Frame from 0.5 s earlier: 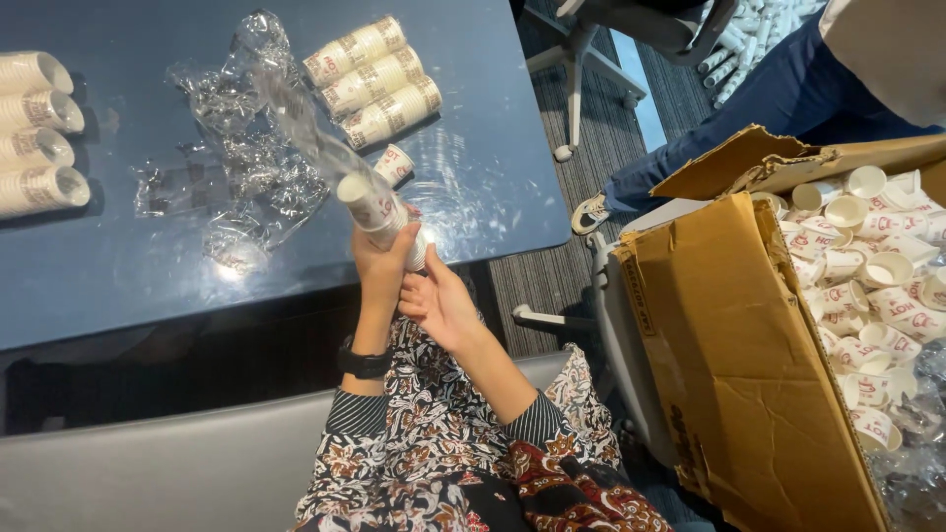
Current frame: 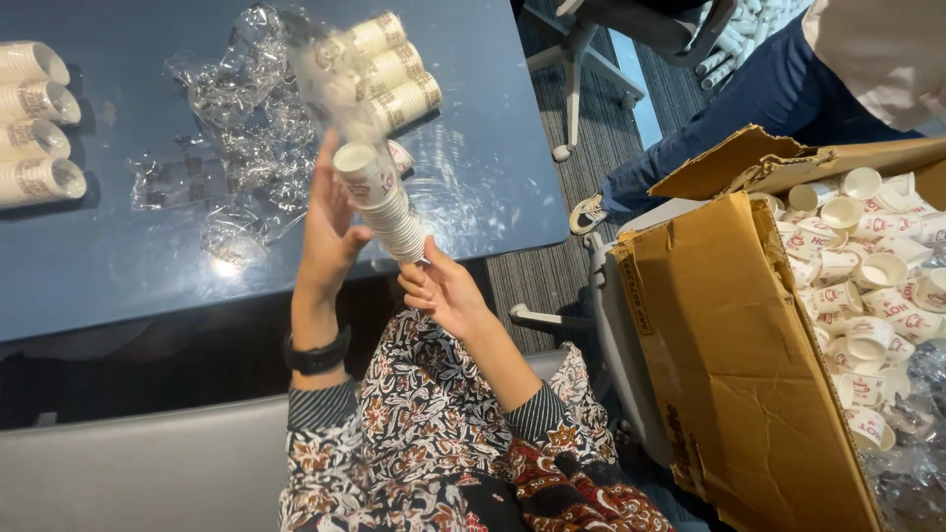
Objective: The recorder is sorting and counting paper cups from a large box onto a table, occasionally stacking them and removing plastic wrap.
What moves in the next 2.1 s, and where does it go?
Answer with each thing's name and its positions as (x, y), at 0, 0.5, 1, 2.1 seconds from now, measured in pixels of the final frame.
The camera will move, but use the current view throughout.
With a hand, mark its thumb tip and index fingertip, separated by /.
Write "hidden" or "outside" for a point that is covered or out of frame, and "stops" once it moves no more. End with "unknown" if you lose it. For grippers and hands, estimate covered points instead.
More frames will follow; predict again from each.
paper cup stack in clear plastic sleeve: (384, 207) (399, 204) (391, 196) (443, 215)
left hand: (370, 234)/(335, 128) (411, 266)/(396, 210) (412, 236)/(423, 216) (395, 263)/(376, 223)
right hand: (432, 238)/(412, 261) (444, 244)/(424, 259) (419, 252)/(413, 276) (455, 181)/(458, 174)

